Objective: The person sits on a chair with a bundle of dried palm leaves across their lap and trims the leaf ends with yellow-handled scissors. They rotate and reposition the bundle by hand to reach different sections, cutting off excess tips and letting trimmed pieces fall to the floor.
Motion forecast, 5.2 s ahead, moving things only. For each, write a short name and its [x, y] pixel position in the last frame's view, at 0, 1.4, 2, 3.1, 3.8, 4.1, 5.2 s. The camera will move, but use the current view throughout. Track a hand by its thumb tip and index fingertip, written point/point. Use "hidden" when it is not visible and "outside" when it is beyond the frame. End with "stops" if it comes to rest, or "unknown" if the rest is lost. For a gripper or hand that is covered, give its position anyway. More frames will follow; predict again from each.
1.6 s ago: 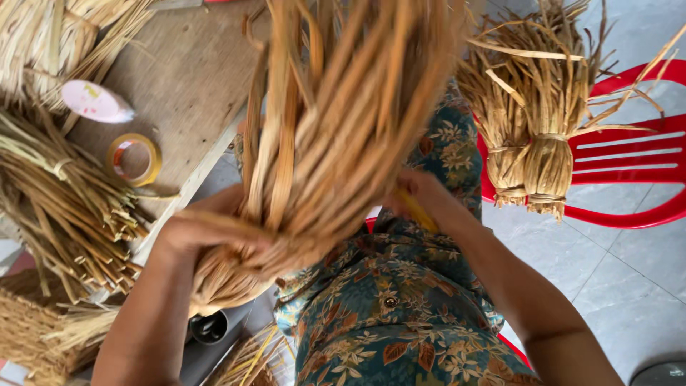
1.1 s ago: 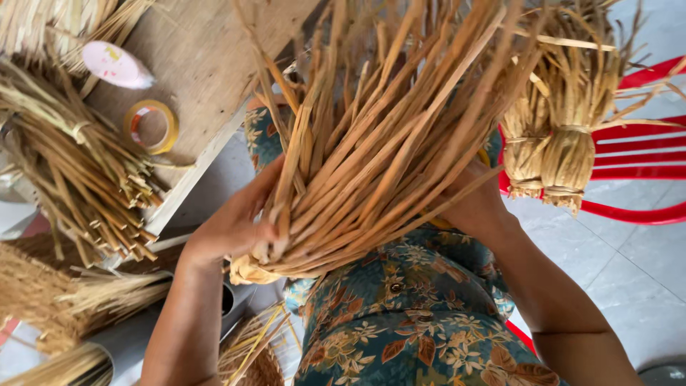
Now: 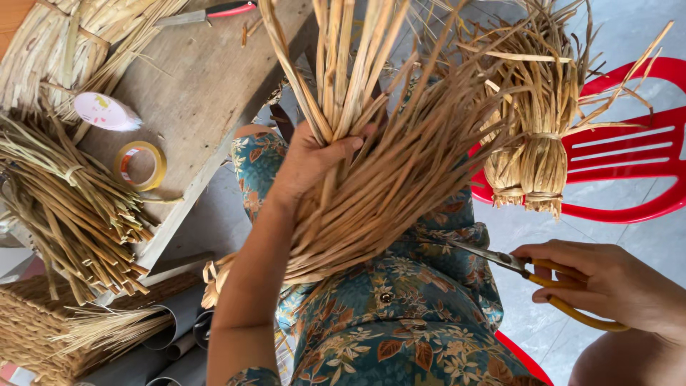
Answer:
large bundle of dried palm leaves: [359, 188] [361, 203] [362, 194] [361, 205] [366, 205] [367, 207] [345, 219]
yellow-handled scissors: [531, 273] [474, 156] [515, 158] [457, 149] [448, 148] [436, 143] [449, 181]
left hand: [363, 145]/[367, 119] [333, 177]/[338, 172] [339, 176]/[347, 155] [348, 182]/[357, 155] [347, 181]/[355, 156] [351, 183]/[355, 165] [320, 170]/[326, 162]
right hand: [531, 299]/[515, 255] [454, 180]/[465, 127] [487, 179]/[494, 137] [436, 174]/[440, 131] [423, 179]/[439, 125] [411, 170]/[431, 118] [431, 201]/[427, 166]

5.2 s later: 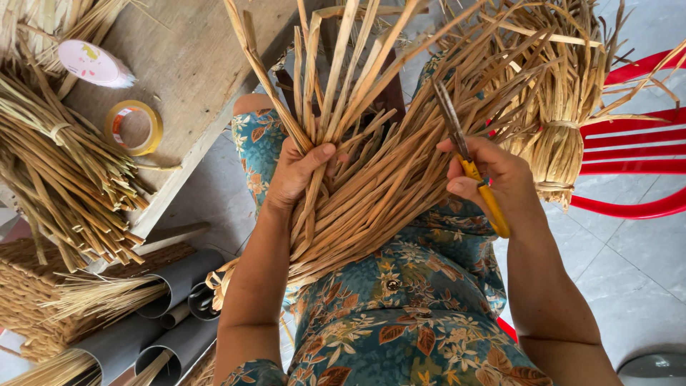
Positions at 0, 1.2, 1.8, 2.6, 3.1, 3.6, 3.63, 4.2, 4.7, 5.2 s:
large bundle of dried palm leaves: [354, 198] [362, 184] [368, 189] [367, 190] [368, 192] [370, 188] [370, 187] [371, 193] stops
yellow-handled scissors: [468, 166] [432, 159] [465, 162] [461, 150] [461, 144] [497, 125] [496, 124] [514, 51] [535, 49] [558, 36]
left hand: [330, 146]/[336, 137] [333, 47]/[345, 37] [330, 81]/[335, 48] [353, 106]/[352, 72] [363, 114]/[362, 92] [356, 122]/[359, 94] [355, 125]/[360, 97] [358, 156]/[362, 139] [354, 111]/[361, 100] [355, 115]/[363, 97]
right hand: [448, 186]/[446, 148] [414, 175]/[422, 148] [441, 185]/[444, 141] [434, 171]/[439, 128] [431, 165]/[439, 123] [485, 135]/[473, 117] [484, 136]/[472, 115] [511, 62]/[486, 46] [534, 54]/[508, 59] [559, 39]/[527, 49]

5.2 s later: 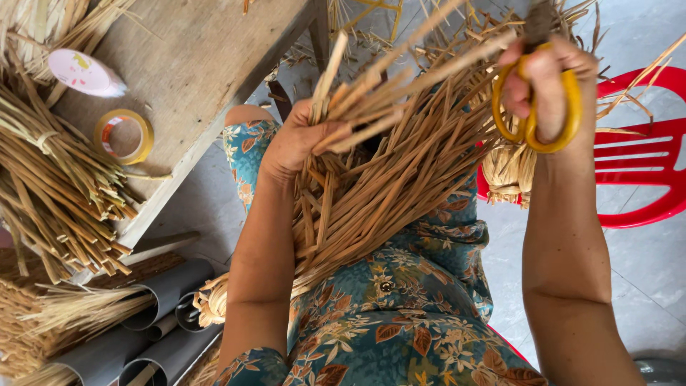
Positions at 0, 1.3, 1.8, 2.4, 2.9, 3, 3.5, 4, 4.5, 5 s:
large bundle of dried palm leaves: [364, 204] [368, 212] [361, 213] [351, 210] [354, 205] [356, 204] [354, 205] [355, 205] [352, 206] [346, 213]
yellow-handled scissors: [536, 56] [459, 199] [468, 186] [476, 183] [465, 147] [481, 135] [516, 106] [509, 94] [541, 97] [421, 159]
left hand: [346, 127]/[354, 109] [402, 155]/[393, 132] [379, 150]/[389, 138] [364, 118]/[380, 115] [360, 129]/[369, 118] [362, 130]/[367, 130] [355, 130]/[357, 137] [361, 136]/[360, 141] [354, 127]/[363, 131] [343, 117]/[365, 124]
right hand: [537, 59]/[508, 67] [441, 216]/[447, 174] [454, 197]/[450, 171] [448, 199]/[460, 148] [439, 172]/[467, 117] [453, 160]/[482, 106] [479, 135]/[512, 80] [478, 122]/[505, 67] [508, 111]/[524, 74] [400, 183]/[417, 134]

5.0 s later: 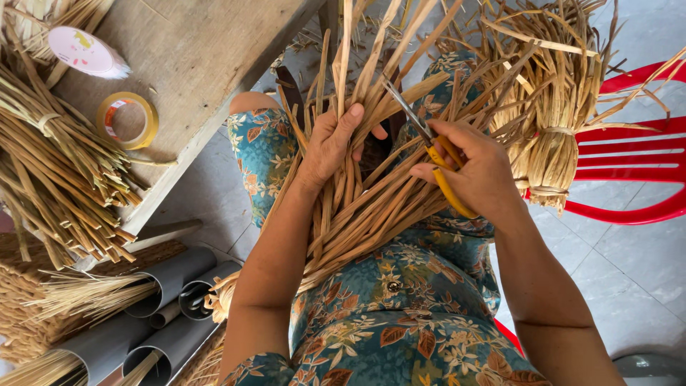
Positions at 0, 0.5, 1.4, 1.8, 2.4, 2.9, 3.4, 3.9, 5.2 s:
yellow-handled scissors: [435, 150] [426, 142] [460, 139] [449, 151] [454, 136] [461, 136] [453, 148] [446, 153] [443, 149]
left hand: [357, 105]/[378, 113] [365, 112]/[382, 105] [349, 105]/[360, 97] [344, 104]/[355, 95] [353, 108]/[360, 99] [363, 105]/[365, 105] [363, 113]/[311, 67] [196, 276]/[205, 293] [283, 242]/[279, 243]
right hand: [413, 175]/[432, 125] [404, 164]/[423, 115] [445, 143]/[445, 128] [426, 174]/[435, 131] [428, 146]/[437, 120] [448, 139]/[450, 123] [434, 161]/[445, 126] [426, 164]/[438, 131] [426, 160]/[440, 126]

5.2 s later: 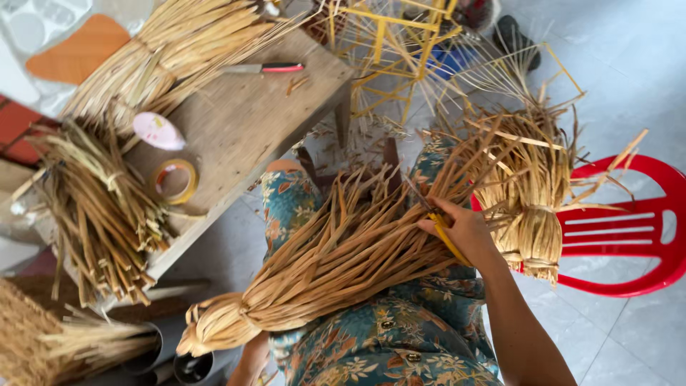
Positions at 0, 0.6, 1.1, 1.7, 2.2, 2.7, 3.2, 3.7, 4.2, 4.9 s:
large bundle of dried palm leaves: [338, 252] [338, 252] [338, 252] [357, 250] [354, 246] stops
yellow-handled scissors: [436, 218] [437, 221] [470, 218] [508, 225] [465, 236] [468, 238] [460, 216] [477, 198] [464, 238] [441, 201]
left hand: [287, 302]/[282, 304] [285, 303]/[284, 309] [262, 309]/[265, 304] [405, 227]/[400, 212] [385, 190]/[391, 180] [369, 186]/[371, 180] [355, 188]/[361, 181] [363, 192]/[370, 188] [373, 185]/[379, 183] [385, 195]/[387, 190]
right hand: [421, 226]/[433, 198] [420, 227]/[432, 201] [456, 220]/[454, 200] [492, 224]/[491, 207] [440, 247]/[451, 210] [443, 248]/[452, 211] [452, 230]/[442, 209] [473, 200]/[459, 193] [435, 249]/[444, 209] [416, 217]/[439, 176]

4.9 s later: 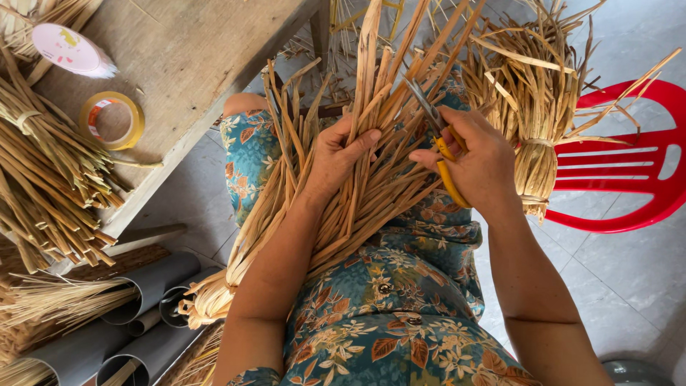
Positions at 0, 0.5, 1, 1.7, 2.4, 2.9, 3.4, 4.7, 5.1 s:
large bundle of dried palm leaves: [338, 198] [338, 196] [341, 195] [341, 194] [330, 195] [325, 200] [340, 196] [313, 185] [310, 185]
yellow-handled scissors: [442, 142] [472, 139] [492, 126] [488, 92] [501, 120] [483, 169] [440, 215] [481, 190] [456, 164]
left hand: [375, 134]/[377, 127] [371, 135]/[374, 128] [374, 140]/[375, 135] [381, 146]/[379, 137] [349, 132]/[355, 132] [332, 116]/[341, 114] [359, 134]/[358, 95] [376, 143]/[382, 144] [374, 147]/[379, 130]
right hand: [412, 161]/[441, 111] [443, 144]/[454, 121] [458, 137]/[475, 100] [455, 104]/[466, 84] [486, 122]/[482, 109] [455, 181]/[463, 148] [421, 228]/[429, 192] [452, 204]/[463, 162] [427, 185]/[449, 136]

